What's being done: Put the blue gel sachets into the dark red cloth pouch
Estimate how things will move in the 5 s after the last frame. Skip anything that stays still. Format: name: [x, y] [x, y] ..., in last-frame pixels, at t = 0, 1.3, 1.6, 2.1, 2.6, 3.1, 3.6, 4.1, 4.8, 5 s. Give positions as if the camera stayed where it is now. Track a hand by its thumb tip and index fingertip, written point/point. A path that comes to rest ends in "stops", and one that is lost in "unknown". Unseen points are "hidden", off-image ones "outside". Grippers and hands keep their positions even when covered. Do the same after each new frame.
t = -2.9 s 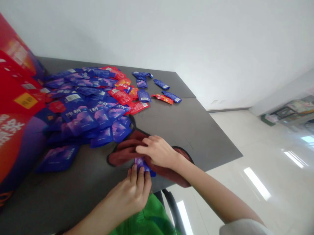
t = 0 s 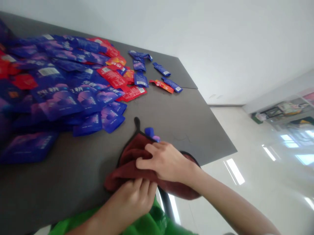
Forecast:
dark red cloth: [145, 166] [178, 129] [137, 159] [168, 127] [175, 129] [174, 130] [175, 131] [175, 132] [176, 135] [178, 132]
blue gel sachet: [153, 139] [141, 151] [139, 130] [142, 159] [59, 132] [73, 99] [81, 101] [77, 106] stops
right hand: [146, 157]/[139, 156] [183, 104]/[177, 103] [135, 155]/[124, 153] [167, 104]/[164, 102] [177, 104]/[173, 103] [179, 104]/[174, 103] [180, 105]/[174, 105] [178, 106]/[174, 105] [183, 107]/[177, 106] [185, 107]/[180, 106]

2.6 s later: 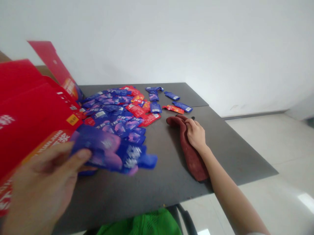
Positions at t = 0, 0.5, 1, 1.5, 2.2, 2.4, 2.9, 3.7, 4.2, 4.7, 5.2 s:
dark red cloth: [189, 147] [189, 148] [190, 149] [190, 150] [190, 154] [191, 150] [196, 134] [197, 155] [172, 176] [173, 168] [175, 149]
blue gel sachet: [110, 151] [115, 130] [117, 131] [114, 135] stops
blue gel sachet: [154, 97] [154, 97] [154, 97] [154, 97] [154, 97] [154, 97] [156, 112] [164, 163] [156, 171] [160, 166] [164, 160]
left hand: [77, 140]/[80, 128] [99, 156]/[91, 144] [131, 121]/[126, 118] unknown
right hand: [187, 124]/[183, 123] [189, 124]/[185, 123] [190, 124]/[185, 125] [188, 125]/[184, 125] [192, 126]/[187, 125] [194, 126]/[189, 126] [203, 125]/[198, 124] [205, 129]/[198, 127] [165, 159]/[161, 159] [167, 151]/[161, 142] [166, 139]/[163, 138]

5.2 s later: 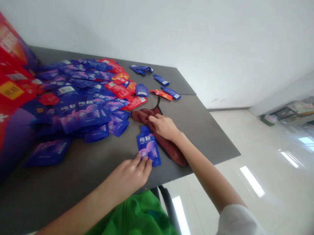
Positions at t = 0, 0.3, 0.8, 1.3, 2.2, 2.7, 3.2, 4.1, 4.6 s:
dark red cloth: [161, 136] [144, 160] [155, 143] [161, 135] [146, 154] [142, 170] [151, 136] [176, 132] [147, 149]
blue gel sachet: [148, 148] [149, 152] [150, 158] [150, 157] [151, 146] [152, 141] [152, 158] [146, 149] [143, 156]
left hand: [140, 170]/[150, 164] [141, 177]/[148, 173] [141, 179]/[148, 173] [141, 180]/[150, 171] [146, 182]/[154, 171] [147, 184]/[152, 180] [146, 181]/[154, 174] [132, 174]/[136, 157] [134, 167]/[142, 164]
right hand: [151, 126]/[149, 125] [146, 153]/[143, 153] [150, 135]/[149, 137] [153, 120]/[151, 121] [145, 152]/[139, 151] [148, 160]/[145, 160] [149, 131]/[146, 131] [175, 111]/[171, 110] [143, 142]/[135, 139]

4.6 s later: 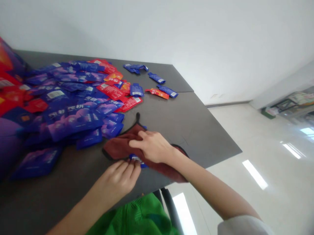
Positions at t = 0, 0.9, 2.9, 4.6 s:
dark red cloth: [142, 151] [149, 141] [175, 132] [185, 125]
blue gel sachet: [138, 159] [145, 158] hidden hidden
left hand: [128, 172]/[138, 167] [134, 181]/[145, 174] [82, 98]/[81, 98] unknown
right hand: [138, 144]/[130, 142] [143, 132]/[139, 131] [175, 112]/[172, 112] [190, 110]/[187, 108]

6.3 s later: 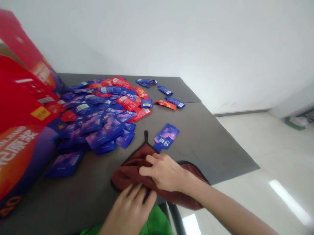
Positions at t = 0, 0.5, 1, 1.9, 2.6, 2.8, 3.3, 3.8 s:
dark red cloth: [150, 176] [146, 178] [151, 165] [154, 156] [181, 145] [182, 147] [156, 174] [156, 172]
blue gel sachet: [147, 193] [148, 188] [149, 183] [153, 183] [154, 173] [150, 165] [155, 146] [151, 142]
left hand: [145, 194]/[153, 191] [138, 203]/[151, 191] [139, 202]/[154, 192] [141, 205]/[150, 191] [143, 182]/[142, 186] [128, 190]/[118, 181] [143, 187]/[152, 180] [145, 189]/[153, 180]
right hand: [149, 168]/[143, 168] [141, 178]/[131, 170] [145, 157]/[143, 156] [145, 152]/[141, 151] [175, 124]/[174, 124] [180, 126]/[178, 126] [147, 165]/[142, 164] [148, 163]/[144, 161]

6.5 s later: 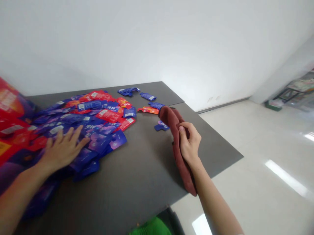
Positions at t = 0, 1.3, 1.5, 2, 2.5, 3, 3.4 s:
dark red cloth: [178, 147] [187, 153] [149, 174] [145, 157] [137, 155] [134, 175] [143, 156]
blue gel sachet: [163, 125] [145, 170] [138, 176] [129, 185] [129, 186] [127, 193] [128, 185]
left hand: [84, 136]/[82, 127] [160, 192]/[156, 176] [144, 194]/[150, 188] [121, 217]/[133, 207] [125, 220]/[136, 209] [120, 222]/[132, 206] [120, 223]/[134, 206]
right hand: [182, 127]/[178, 128] [198, 135]/[194, 134] [150, 164]/[147, 166] [136, 150]/[136, 150] [128, 150]/[125, 146] [126, 172]/[128, 171] [124, 152]/[124, 150]

